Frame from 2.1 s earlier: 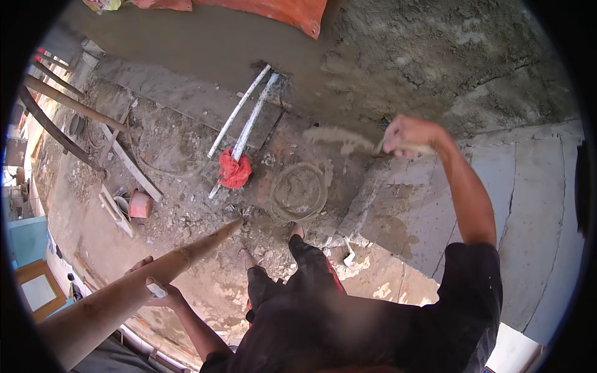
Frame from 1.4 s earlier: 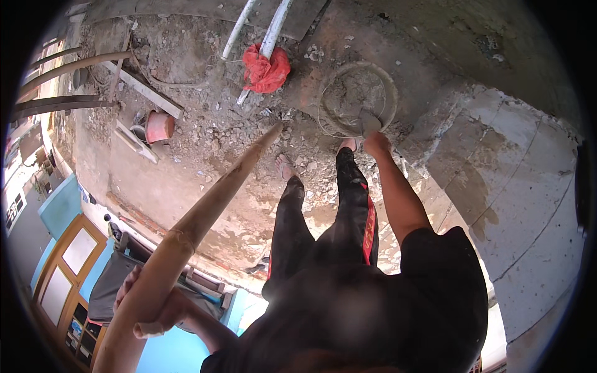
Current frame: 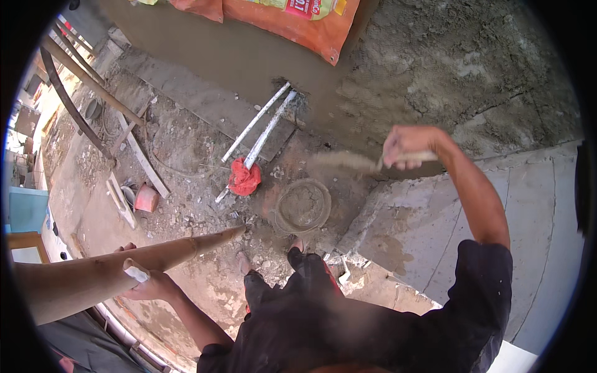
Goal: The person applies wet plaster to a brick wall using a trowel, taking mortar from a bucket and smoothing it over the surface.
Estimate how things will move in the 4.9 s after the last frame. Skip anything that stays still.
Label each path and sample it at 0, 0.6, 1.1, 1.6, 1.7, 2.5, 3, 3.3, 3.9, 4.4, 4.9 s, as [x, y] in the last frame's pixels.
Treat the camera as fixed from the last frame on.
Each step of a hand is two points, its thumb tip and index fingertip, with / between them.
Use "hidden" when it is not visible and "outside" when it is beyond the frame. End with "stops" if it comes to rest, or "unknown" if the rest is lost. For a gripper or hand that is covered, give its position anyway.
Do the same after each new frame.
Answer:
steel trowel with wooden handle: [362, 163] [379, 129] [391, 69] [426, 46] [432, 47] [366, 96] [369, 88] [363, 122] [339, 200] [316, 216] [306, 212]
left hand: [126, 253]/[113, 256] [120, 256]/[119, 249] [121, 257]/[120, 252] [119, 260]/[117, 254] [122, 259]/[118, 254] [116, 269]/[113, 260] [110, 279]/[107, 265] [106, 286]/[107, 268] [92, 299]/[97, 273] [84, 308]/[66, 288] [84, 288]/[73, 265]
right hand: [389, 161]/[390, 165] [385, 141]/[392, 139] [401, 83]/[409, 88] [436, 58]/[441, 68] [440, 78]/[440, 85] [375, 111]/[382, 108] [375, 108]/[378, 111] [366, 135]/[372, 136] [353, 211]/[356, 207] [311, 232]/[316, 232] [298, 228]/[304, 228]

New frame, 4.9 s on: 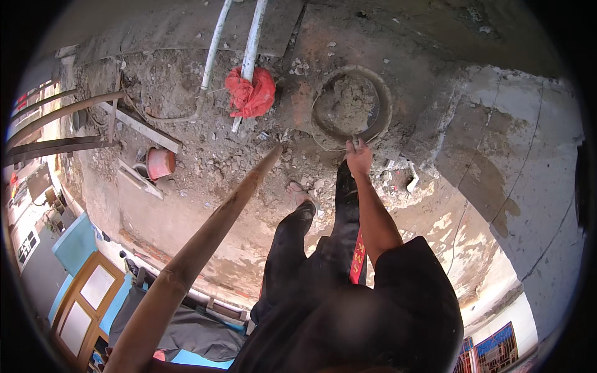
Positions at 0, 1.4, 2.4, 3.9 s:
steel trowel with wooden handle: [354, 116] [490, 39] hidden hidden
left hand: outside/[94, 359] [108, 342]/[109, 335] [104, 355]/[106, 335] [129, 339]/[125, 339]
right hand: [348, 142]/[356, 138] [516, 86]/[517, 77] outside [488, 4]/outside

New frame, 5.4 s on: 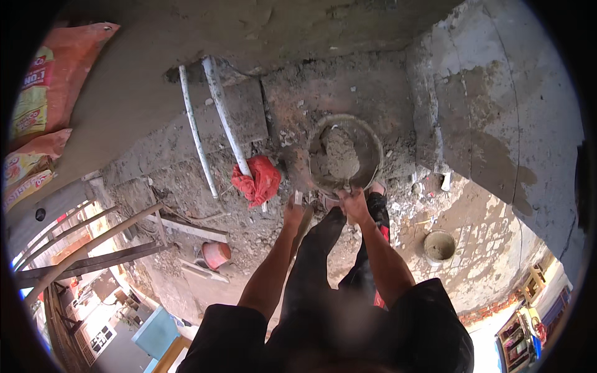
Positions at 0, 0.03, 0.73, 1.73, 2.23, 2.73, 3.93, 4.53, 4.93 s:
steel trowel with wooden handle: [343, 163] [339, 161] outside hidden [374, 147] [343, 158] hidden outside outside
left hand: [297, 197]/[297, 194] [299, 201]/[295, 197] [266, 217]/[262, 207] [333, 204]/[330, 203] [347, 234]/[333, 234] [338, 248]/[319, 243] [339, 271]/[339, 267] [328, 276]/[328, 270] [331, 264]/[332, 258]
right hand: [340, 190]/[341, 191] [337, 190]/[338, 191] outside unknown

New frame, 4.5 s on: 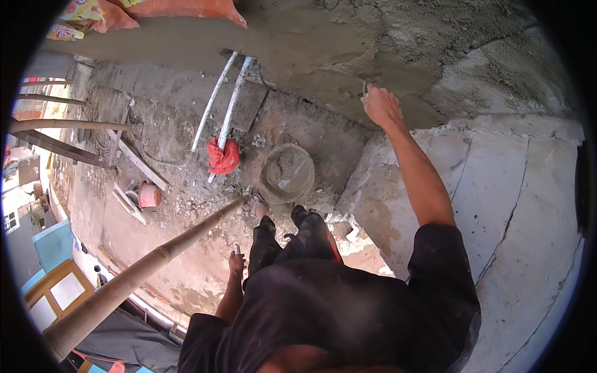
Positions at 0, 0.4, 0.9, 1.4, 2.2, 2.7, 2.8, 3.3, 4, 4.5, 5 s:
steel trowel with wooden handle: [354, 82] [407, 81] [383, 53] [409, 122] [381, 77] [293, 160] [293, 173] [296, 182] [301, 186] [421, 129] [397, 146]
mortar-coated bucket with wire handle: [287, 173] [287, 173] [287, 173] [287, 173] [287, 173] [287, 173] [291, 173] [301, 172] [291, 176] stops
left hand: [237, 250]/[238, 248] [243, 242]/[245, 240] [239, 240]/[240, 238] [245, 247]/[248, 247] [244, 235]/[248, 235] [261, 182]/[263, 182] [264, 179]/[267, 180] [275, 187]/[278, 189] [233, 226]/[234, 222] [232, 251]/[236, 255] [228, 232]/[229, 231]
right hand: [370, 101]/[375, 94] [412, 108]/[418, 102] [402, 78]/[408, 75] [408, 141]/[414, 132] [377, 112]/[390, 110] [300, 171]/[303, 172] [307, 181]/[309, 182] [292, 200]/[298, 200] [319, 212]/[328, 204] [453, 140]/[455, 146] [371, 135]/[366, 140]

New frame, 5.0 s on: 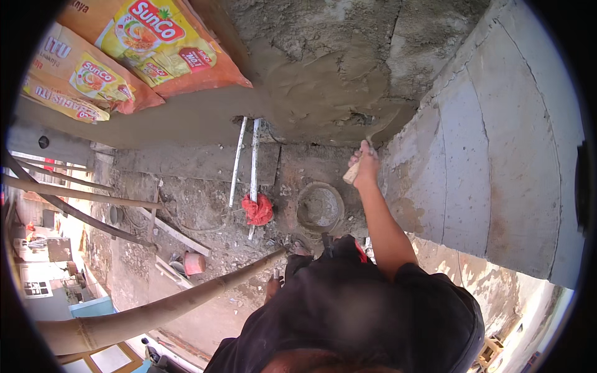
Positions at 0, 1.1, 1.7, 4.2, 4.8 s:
steel trowel with wooden handle: [381, 136] [346, 205] [380, 244] hidden [203, 282]
left hand: [276, 274]/[277, 275] [263, 288]/[264, 283] [281, 303]/[283, 299] [30, 140]/[30, 116] [200, 25]/outside
right hand: [359, 137]/[358, 143] [346, 218]/[354, 216] [378, 263]/[379, 263] [268, 295]/[269, 296] [190, 279]/[192, 283]

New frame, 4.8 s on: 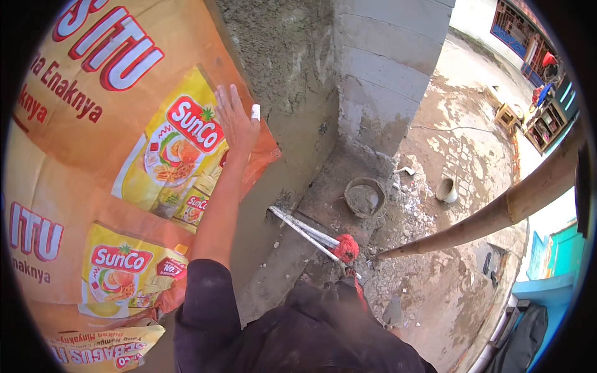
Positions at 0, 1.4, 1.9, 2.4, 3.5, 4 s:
steel trowel with wooden handle: [393, 312] [366, 211] [358, 210] [380, 180] [365, 212] [362, 200]
right hand: [386, 325]/[389, 327] [359, 218]/[362, 221] [355, 221]/[357, 224] [365, 187]/[365, 189] [357, 218]/[358, 222] [353, 212]/[353, 216]

